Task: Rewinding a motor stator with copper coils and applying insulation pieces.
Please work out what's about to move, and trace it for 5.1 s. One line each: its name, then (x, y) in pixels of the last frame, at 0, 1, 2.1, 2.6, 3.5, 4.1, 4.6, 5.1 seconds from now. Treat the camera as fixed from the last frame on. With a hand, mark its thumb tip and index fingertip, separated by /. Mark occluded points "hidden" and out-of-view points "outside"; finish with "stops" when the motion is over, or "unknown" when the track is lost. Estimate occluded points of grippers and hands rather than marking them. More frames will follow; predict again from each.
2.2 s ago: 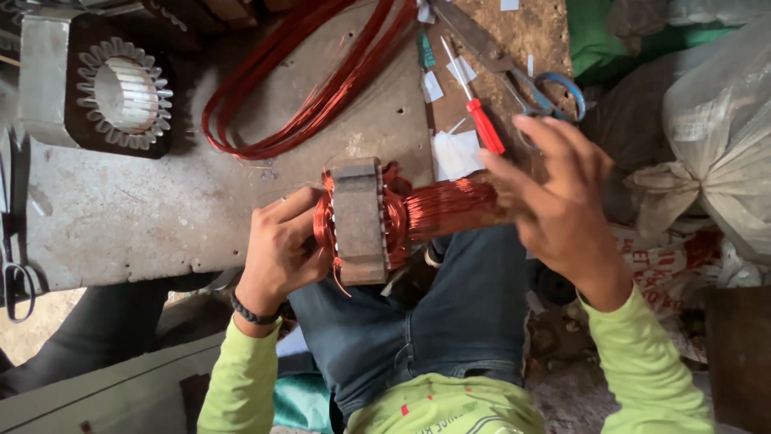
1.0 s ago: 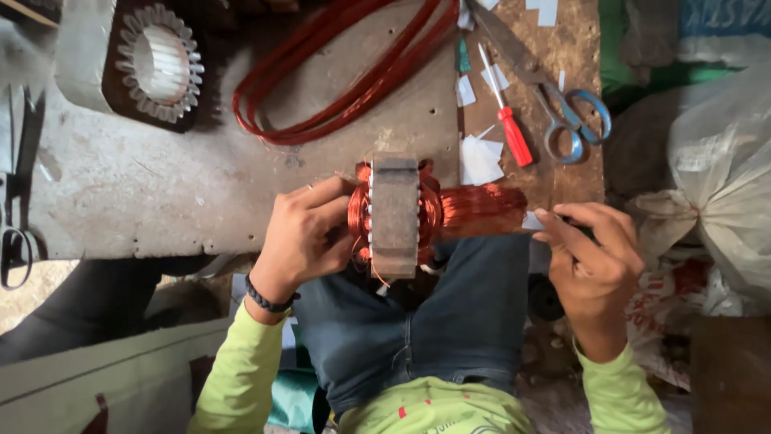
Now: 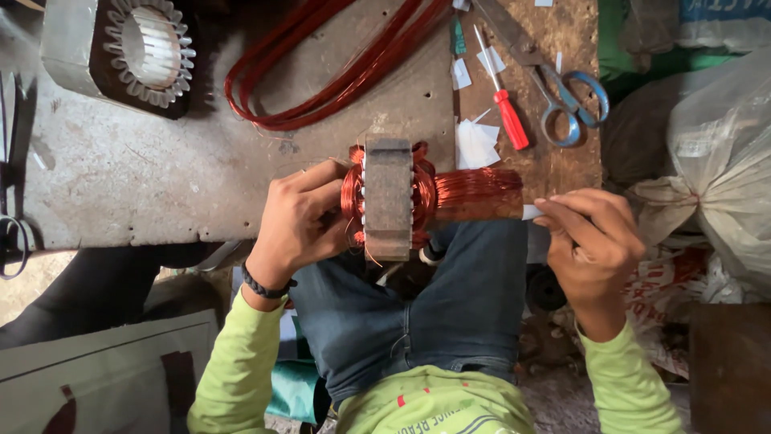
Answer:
stator with copper windings: (387, 199) (392, 204) (392, 206) (396, 203) (399, 205) (402, 189) (387, 171) (382, 157)
left hand: (359, 216)/(362, 191) (354, 218)/(362, 194) (356, 218)/(357, 198) (356, 216)/(349, 206) (358, 220)/(348, 208) (358, 212)/(370, 200) (347, 171)/(361, 188) (345, 163)/(347, 180)
right hand: (549, 215)/(543, 199) (441, 217)/(468, 228) (455, 213)/(452, 205) (450, 210)/(442, 200) (444, 251)/(442, 231) (410, 202)/(393, 195) (458, 160)/(459, 127) (430, 182)/(431, 162)

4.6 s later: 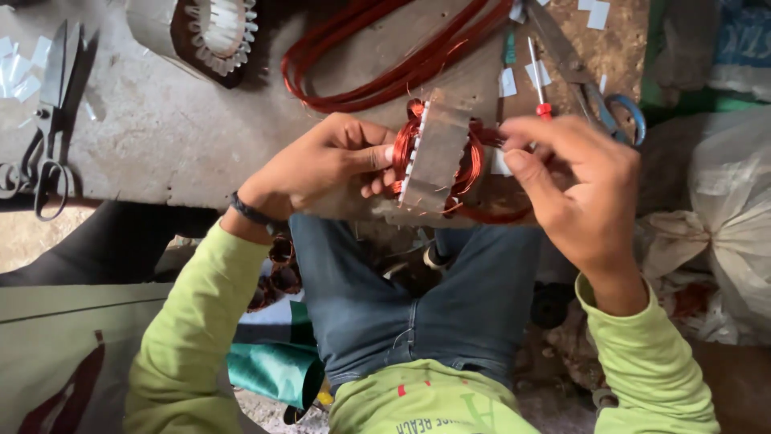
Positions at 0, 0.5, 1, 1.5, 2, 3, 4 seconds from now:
left hand: (398, 150)/(406, 170) (390, 145)/(389, 162) (387, 151)/(385, 142) (390, 148)/(396, 134) (385, 153)/(403, 131) (390, 160)/(393, 147) (387, 155)/(384, 146)
right hand: (505, 156)/(510, 125) (473, 174)/(478, 155) (467, 183)/(495, 193) (467, 182)/(487, 184) (461, 182)/(481, 182) (466, 178)/(459, 154) (476, 179)/(476, 170)

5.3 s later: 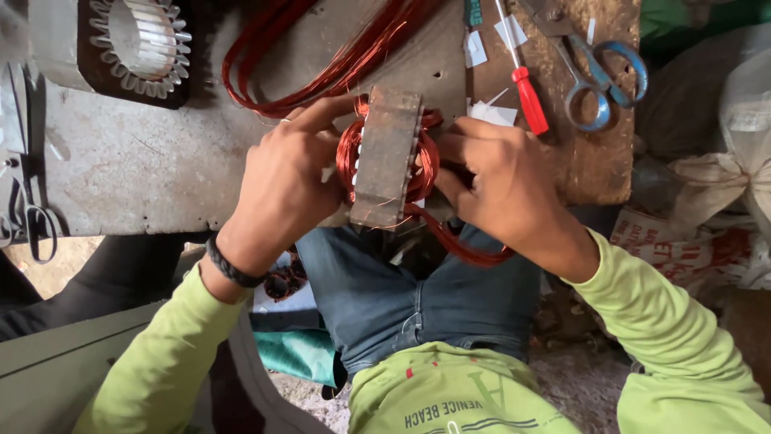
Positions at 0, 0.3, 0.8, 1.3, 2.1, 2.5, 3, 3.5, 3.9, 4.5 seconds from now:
stator with copper windings: (385, 157) (383, 156) (381, 155) (382, 152) (385, 152) (386, 153) (384, 152) (387, 160) (379, 145) (357, 181)
left hand: (345, 168)/(357, 151) (337, 170)/(341, 155) (349, 164)/(359, 142) (332, 170)/(346, 131) (333, 171)/(326, 166) (334, 172)/(329, 162) (339, 173)/(328, 163) (360, 172)/(366, 161) (355, 163)/(361, 159) (337, 166)/(320, 141)
right hand: (442, 173)/(429, 151) (440, 178)/(426, 152) (434, 169)/(429, 149) (443, 177)/(437, 161) (461, 159)/(466, 143) (441, 170)/(464, 156) (439, 175)/(448, 140) (439, 193)/(445, 169) (436, 193)/(404, 168) (348, 251)/(366, 225)

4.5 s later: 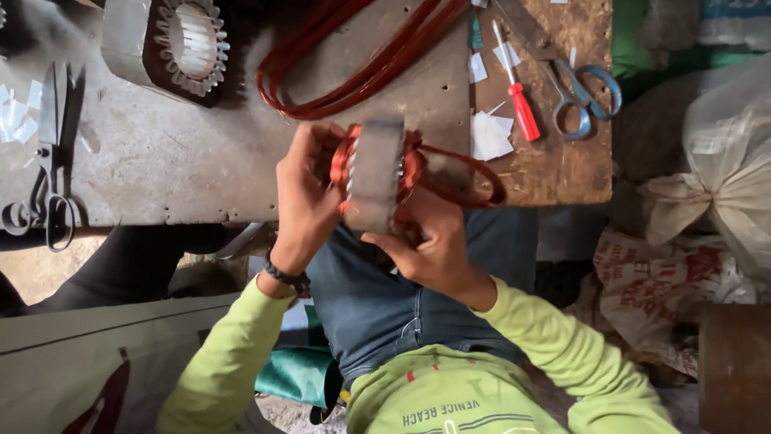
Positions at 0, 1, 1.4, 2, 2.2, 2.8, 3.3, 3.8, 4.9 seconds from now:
stator with copper windings: (376, 174) (381, 183) (384, 189) (380, 188) (377, 188) (389, 187) (388, 191) (376, 188) (390, 196)
left hand: (357, 160)/(343, 136) (362, 174)/(354, 155) (357, 182)/(357, 162) (357, 183)/(353, 159) (363, 182)/(355, 160) (364, 183)/(359, 156) (361, 187)/(357, 161) (357, 187)/(353, 161) (362, 208)/(372, 198)
right hand: (367, 238)/(384, 214) (478, 123)/(501, 156) (433, 200)/(431, 192) (414, 230)/(409, 192) (374, 257)/(387, 204) (451, 199)/(429, 185) (476, 206)/(470, 162) (506, 175)/(508, 144) (444, 210)/(444, 192)

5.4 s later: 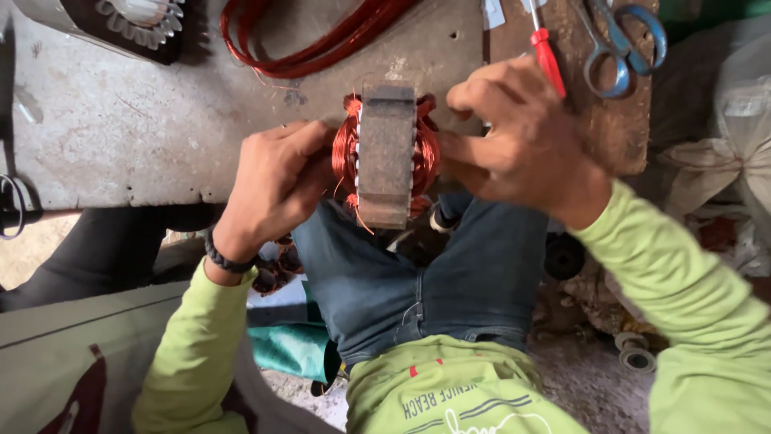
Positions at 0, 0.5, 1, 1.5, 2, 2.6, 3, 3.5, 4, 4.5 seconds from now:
left hand: (334, 164)/(337, 138) (346, 168)/(345, 158) (366, 149)/(364, 126) (355, 153)/(360, 138) (345, 158)/(342, 155) (350, 148)/(355, 138) (350, 159)/(349, 149) (353, 160)/(361, 139) (352, 144)/(354, 136) (350, 192)/(359, 147)
right hand: (428, 160)/(425, 141) (444, 154)/(437, 139) (433, 157)/(439, 136) (436, 161)/(445, 145) (433, 161)/(439, 149) (430, 162)/(438, 150) (434, 166)/(442, 154) (432, 162)/(434, 147) (436, 161)/(440, 143) (559, 44)/(585, 30)

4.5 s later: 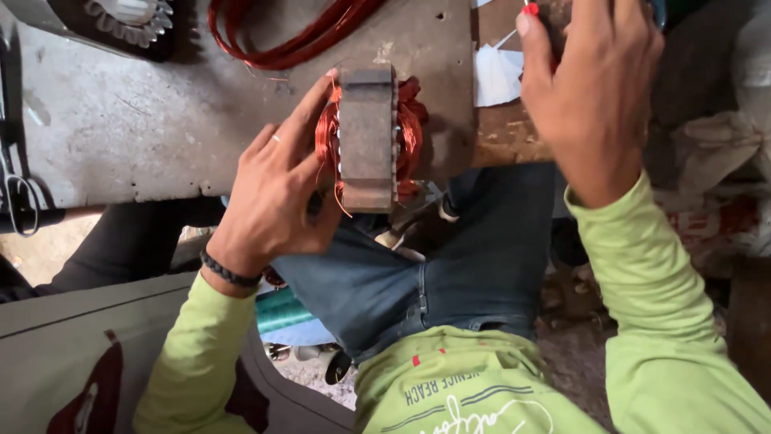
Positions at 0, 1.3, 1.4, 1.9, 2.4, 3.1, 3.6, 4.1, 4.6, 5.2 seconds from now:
red-handled screwdriver: (530, 10) (433, 156) (426, 165) (425, 172) (450, 189) (448, 178) (446, 171) (436, 167) (461, 186) (527, 58)
left hand: (334, 189)/(338, 144) (329, 128)/(331, 107) (329, 129)/(331, 109) (336, 144)/(336, 110) (333, 144)/(333, 113) (317, 151)/(328, 114) (307, 180)/(323, 136) (370, 209)/(343, 112) (369, 206)/(338, 131) (364, 207)/(336, 135)
right hand: (530, 27)/(555, 10) (427, 180)/(417, 161) (441, 186)/(415, 162) (420, 184)/(409, 179) (445, 193)/(405, 162) (419, 179)/(412, 168) (445, 186)/(423, 159) (428, 183)/(406, 165) (457, 194)/(414, 160) (533, 79)/(528, 47)

